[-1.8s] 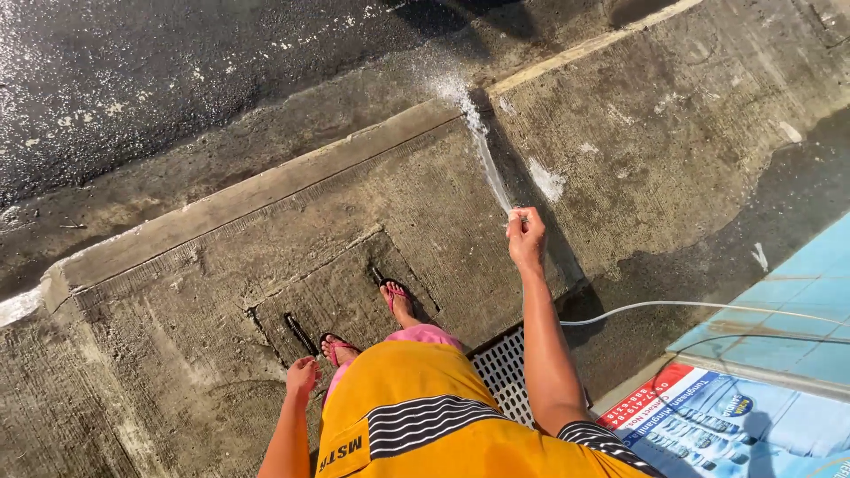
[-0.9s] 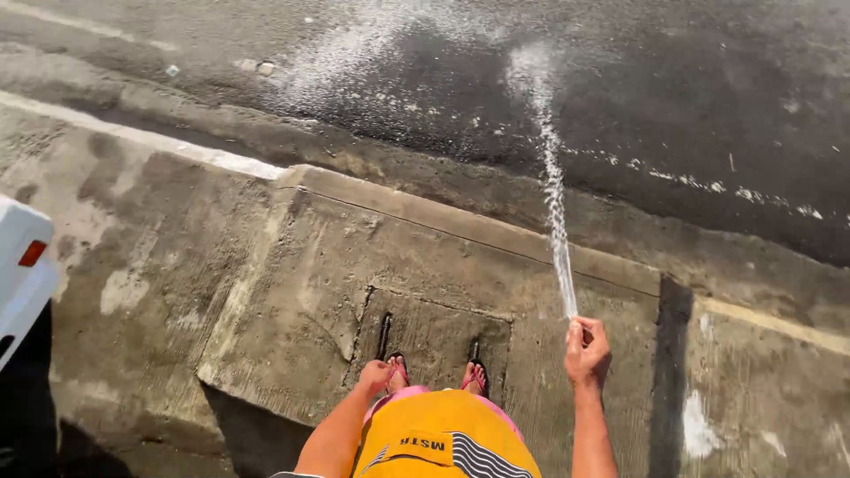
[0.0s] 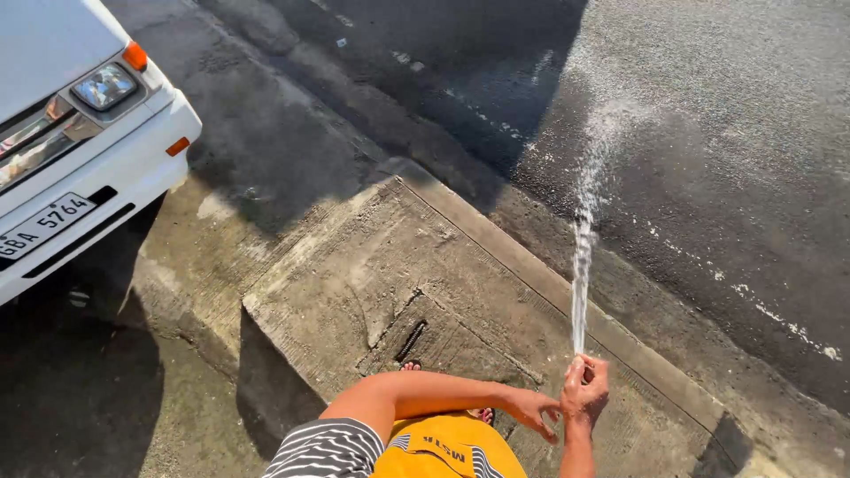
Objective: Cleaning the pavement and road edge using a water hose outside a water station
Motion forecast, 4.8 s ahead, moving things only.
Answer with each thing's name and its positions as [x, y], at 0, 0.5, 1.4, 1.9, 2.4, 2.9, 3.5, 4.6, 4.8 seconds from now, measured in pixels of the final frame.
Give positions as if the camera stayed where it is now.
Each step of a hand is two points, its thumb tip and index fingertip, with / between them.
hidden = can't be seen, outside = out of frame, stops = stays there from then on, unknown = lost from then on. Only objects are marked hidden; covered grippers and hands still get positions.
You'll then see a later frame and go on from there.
thin pale water hose: [579, 360] [558, 355] outside outside outside outside outside outside outside
left hand: [556, 441]/[573, 417] [541, 421]/[547, 425] [546, 424]/[544, 427] [518, 405]/[520, 396] [397, 372]/[396, 377] [439, 372]/[440, 375] [415, 379]/[413, 380] [424, 383]/[424, 380] [427, 382]/[429, 380]
right hand: [580, 358]/[577, 356] [563, 357]/[559, 350] [573, 369]/[574, 356] [601, 406]/[606, 399] [616, 413]/[617, 405] [607, 397]/[610, 389] [611, 411]/[614, 404] [554, 373]/[551, 364] [545, 368]/[543, 361]

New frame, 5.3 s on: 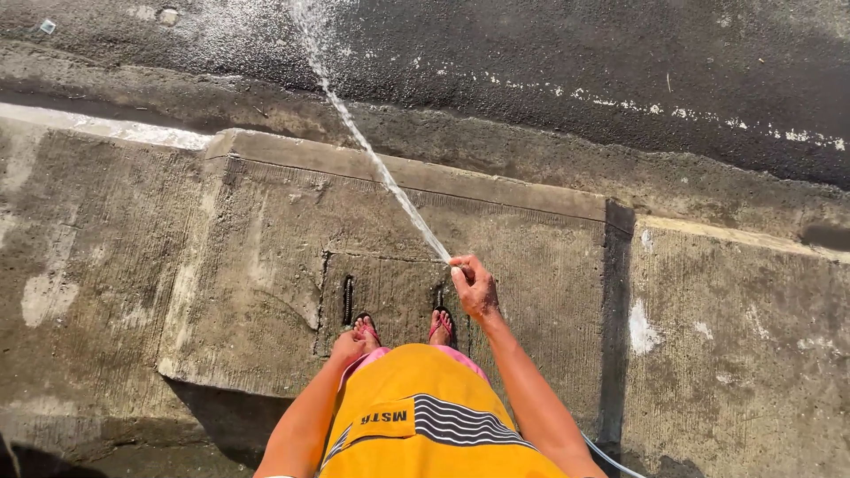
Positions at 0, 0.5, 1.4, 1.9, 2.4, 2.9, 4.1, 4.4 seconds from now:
thin pale water hose: [600, 454] [602, 457] [624, 473] [630, 472] [651, 477] [674, 472] [763, 452] [737, 431]
left hand: [370, 337]/[372, 335] [371, 338]/[373, 336] [371, 337]/[372, 337] [368, 337]/[369, 335] [369, 336]/[368, 332] [375, 326]/[372, 325] [446, 271]/[443, 275] [463, 237]/[460, 239]
right hand: [456, 269]/[450, 264] [455, 270]/[449, 264] [511, 278]/[510, 272] [553, 287]/[554, 281] [583, 296]/[583, 291] [597, 298]/[595, 295] [657, 303]/[656, 299] [635, 274]/[636, 269]

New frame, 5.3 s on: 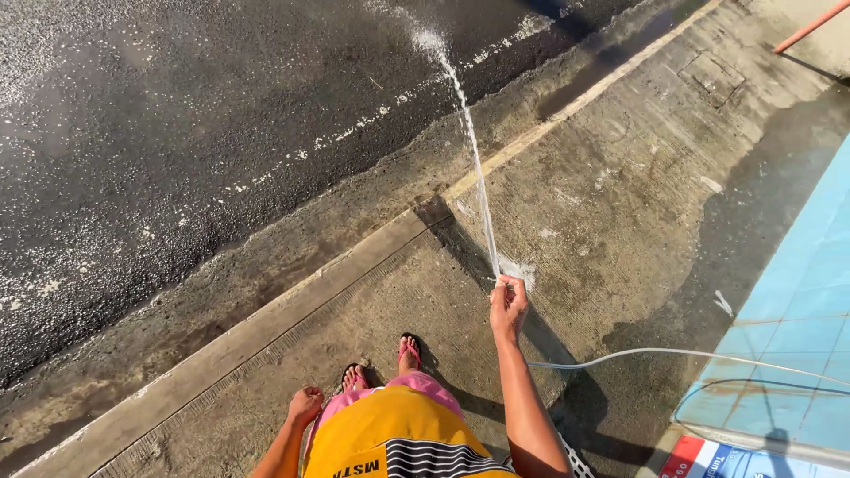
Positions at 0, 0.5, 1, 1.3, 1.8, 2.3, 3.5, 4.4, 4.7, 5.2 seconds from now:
thin pale water hose: [631, 351] [638, 341] [631, 349] [629, 354] [625, 339] [632, 345] [647, 343] [653, 343] [654, 341] [647, 349]
right hand: [502, 283]/[499, 279] [510, 274]/[509, 271] [503, 289]/[499, 285] [497, 289]/[494, 286] [500, 274]/[496, 270] [491, 291]/[488, 288] [537, 290]/[537, 288] [548, 293]/[547, 288] [545, 286]/[545, 283] [528, 272]/[527, 267]

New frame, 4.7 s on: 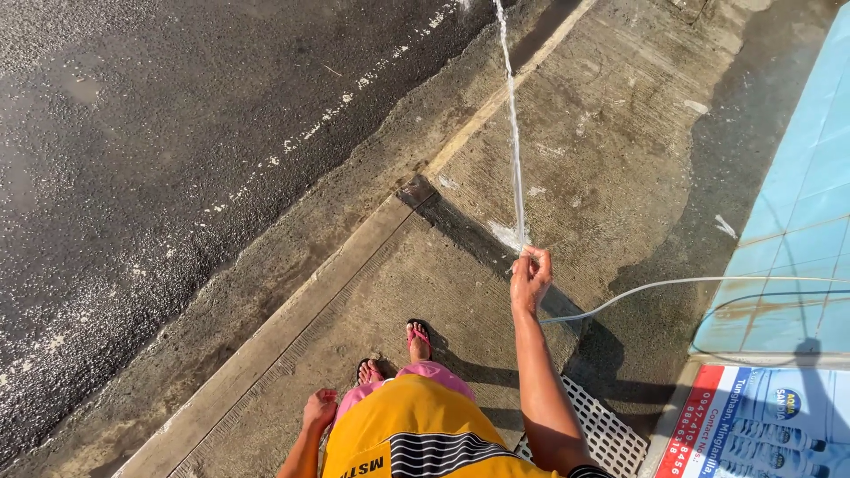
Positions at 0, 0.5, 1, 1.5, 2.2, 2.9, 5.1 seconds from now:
left hand: [334, 401]/[341, 389] [339, 400]/[346, 391] [340, 402]/[346, 389] [336, 401]/[344, 389] [336, 400]/[343, 389] [337, 397]/[343, 388] [348, 404]/[345, 413]
right hand: [526, 253]/[525, 249] [505, 242]/[504, 237] [493, 241]/[490, 239] stops

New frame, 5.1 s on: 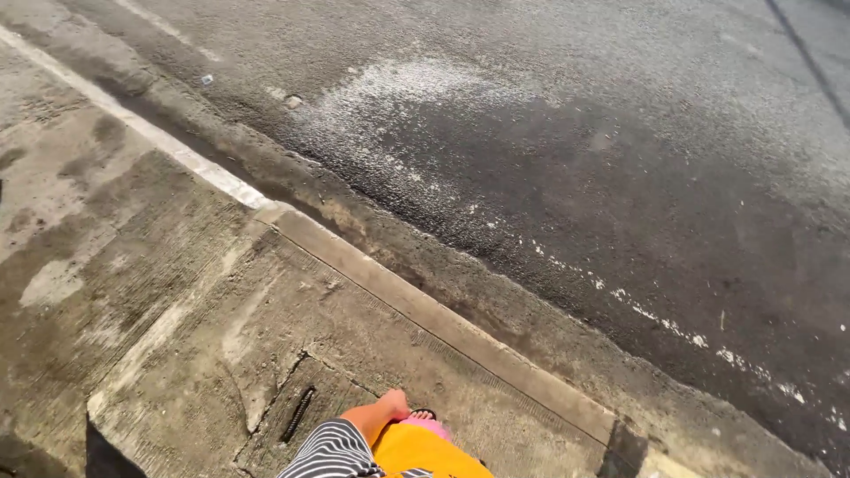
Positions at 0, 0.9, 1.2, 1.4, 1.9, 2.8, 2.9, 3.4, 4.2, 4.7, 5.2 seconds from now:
left hand: [414, 415]/[403, 413] [422, 391]/[420, 400] [425, 392]/[421, 399] [419, 394]/[417, 400] [420, 393]/[418, 398] [419, 391]/[416, 395] [419, 391]/[417, 395] [420, 390]/[417, 393] [418, 395]/[416, 398] [434, 405]/[426, 409] [520, 442]/[518, 436]

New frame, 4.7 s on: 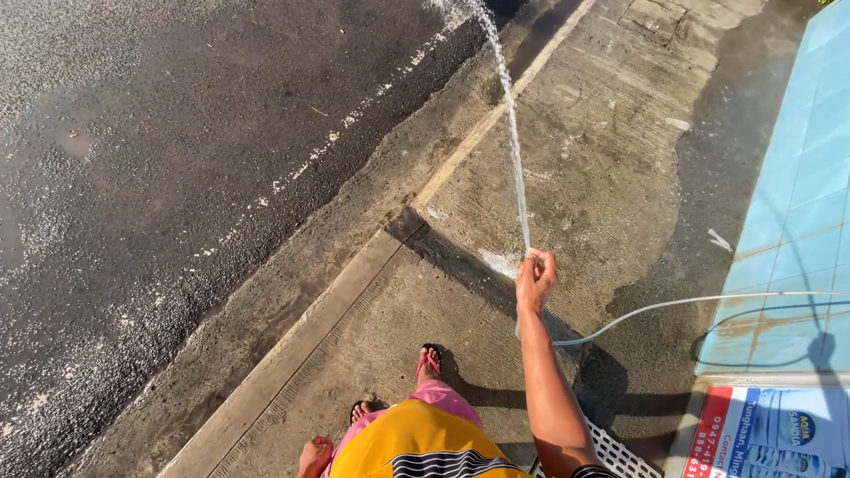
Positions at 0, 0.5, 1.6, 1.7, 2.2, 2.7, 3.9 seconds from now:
thin pale water hose: [631, 315] [650, 272] [641, 163] [641, 159] [658, 127] [604, 98] [618, 46]
left hand: [335, 437]/[339, 444] [382, 347]/[380, 344] [431, 177]/[432, 179] [441, 172]/[439, 174] [479, 150]/[478, 154] [490, 97]/[486, 102] [511, 93]/[504, 100]
right hand: [531, 256]/[531, 252] [569, 200]/[570, 196] [605, 81]/[604, 80] [607, 72]/[607, 71] [617, 55]/[617, 51] [619, 32]/[619, 29] outside

